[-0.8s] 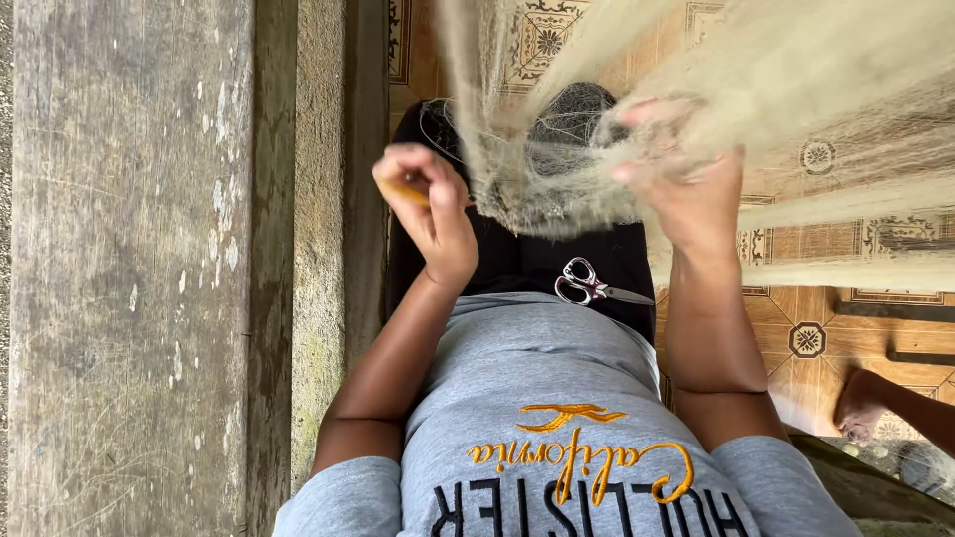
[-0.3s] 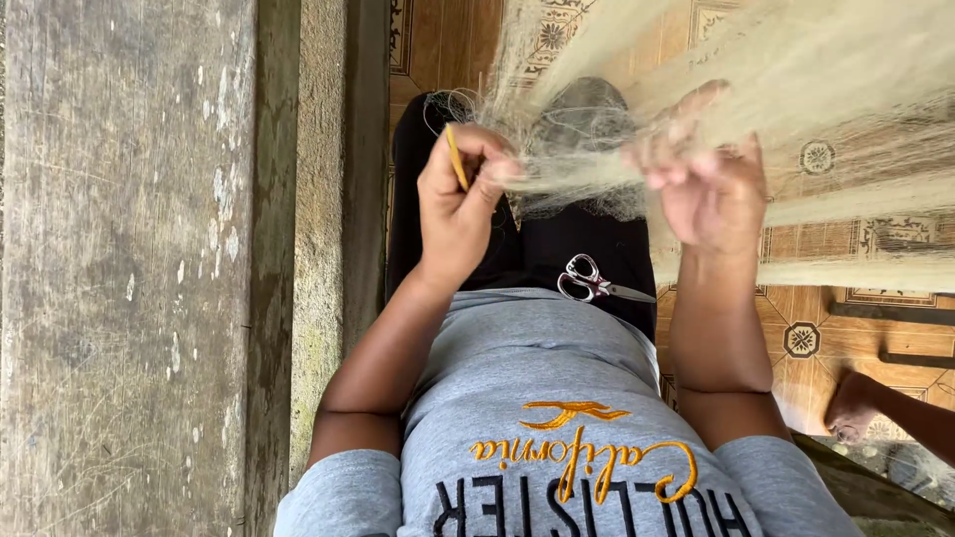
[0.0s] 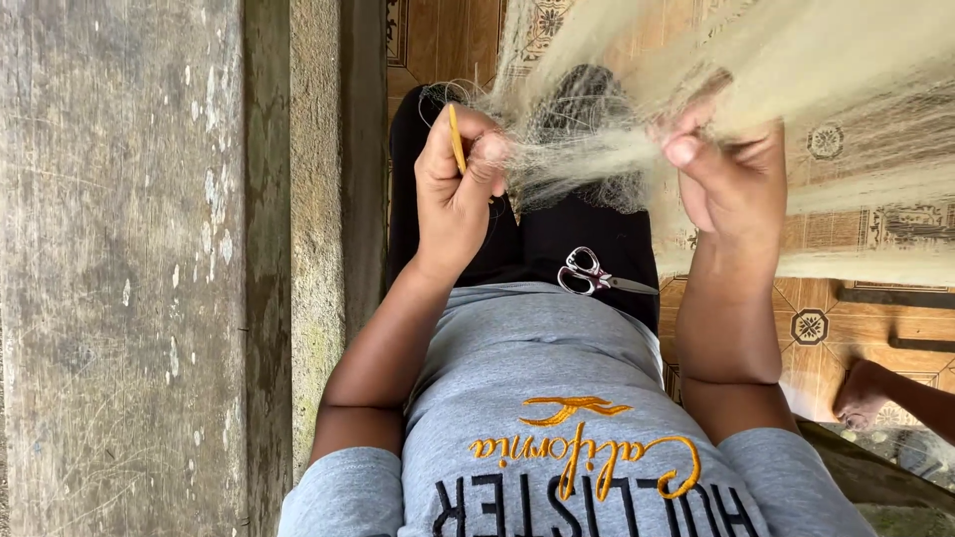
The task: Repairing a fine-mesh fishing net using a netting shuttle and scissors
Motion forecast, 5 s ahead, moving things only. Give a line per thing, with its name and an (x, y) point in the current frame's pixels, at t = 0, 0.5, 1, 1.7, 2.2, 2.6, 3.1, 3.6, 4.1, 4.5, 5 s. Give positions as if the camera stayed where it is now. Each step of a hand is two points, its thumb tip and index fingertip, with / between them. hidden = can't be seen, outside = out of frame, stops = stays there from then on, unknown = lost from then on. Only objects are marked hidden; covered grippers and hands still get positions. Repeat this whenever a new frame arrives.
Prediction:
pale fine-mesh fishing net: (589, 146) (619, 154) (627, 154) (619, 151) (608, 156) (612, 141) (628, 139) (615, 132) (606, 124) (608, 127) (602, 132)
yellow netting shuttle: (466, 167) (518, 180) (506, 171) (480, 204) (528, 278) (541, 272) stops
scissors with maroon and white handles: (601, 279) (601, 279) (601, 279) (601, 279) (601, 279) (603, 278) (617, 285) (540, 262) (524, 197) (494, 187) (487, 148)
left hand: (494, 137)/(493, 158) (548, 161)/(542, 156) (523, 126)/(537, 143) (497, 172)/(490, 171) (555, 284)/(535, 285) (583, 289)/(586, 272) (598, 268)/(615, 259) (585, 248)/(563, 211) (582, 170)/(551, 154) (580, 185)/(542, 154) (557, 138)/(516, 129)
right hand: (669, 147)/(695, 111) (688, 178)/(713, 128) (673, 160)/(680, 152) (693, 152)/(683, 146) (697, 152)/(685, 163) (694, 137)/(687, 165) (702, 143)/(685, 156) (637, 189)/(662, 182) (631, 196)/(641, 175) (647, 191)/(658, 141) (681, 147)/(696, 113)

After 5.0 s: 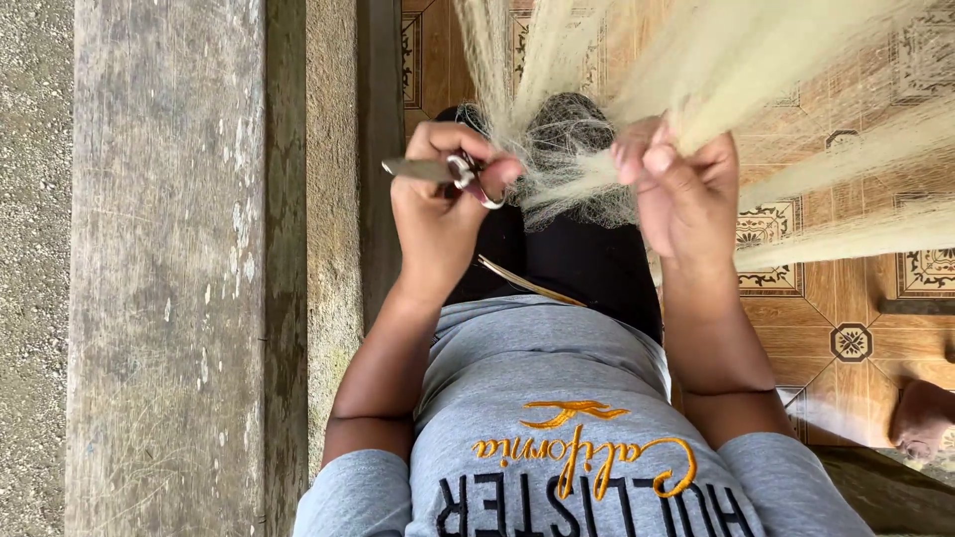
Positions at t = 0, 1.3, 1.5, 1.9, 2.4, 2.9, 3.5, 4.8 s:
pale fine-mesh fishing net: (567, 152) (582, 149) (581, 152) (577, 143) (562, 149) (585, 149) (547, 148) (546, 127)
scissors with maroon and white handles: (457, 172) (408, 132) (409, 136) (426, 171) (406, 222) (477, 220) (412, 231) (432, 164)
left hand: (521, 159)/(484, 155) (467, 129)/(430, 127) (466, 132)/(430, 133) (481, 172)/(448, 163) (466, 207)/(436, 205) (530, 209)/(496, 199) (476, 214)/(440, 208) (495, 157)/(462, 152)
right hand: (648, 161)/(658, 129) (637, 152)/(590, 122) (621, 150)/(583, 135) (621, 178)/(601, 175) (593, 203)/(587, 209) (637, 256)/(641, 247) (570, 189)/(613, 182) (533, 170)/(544, 140)

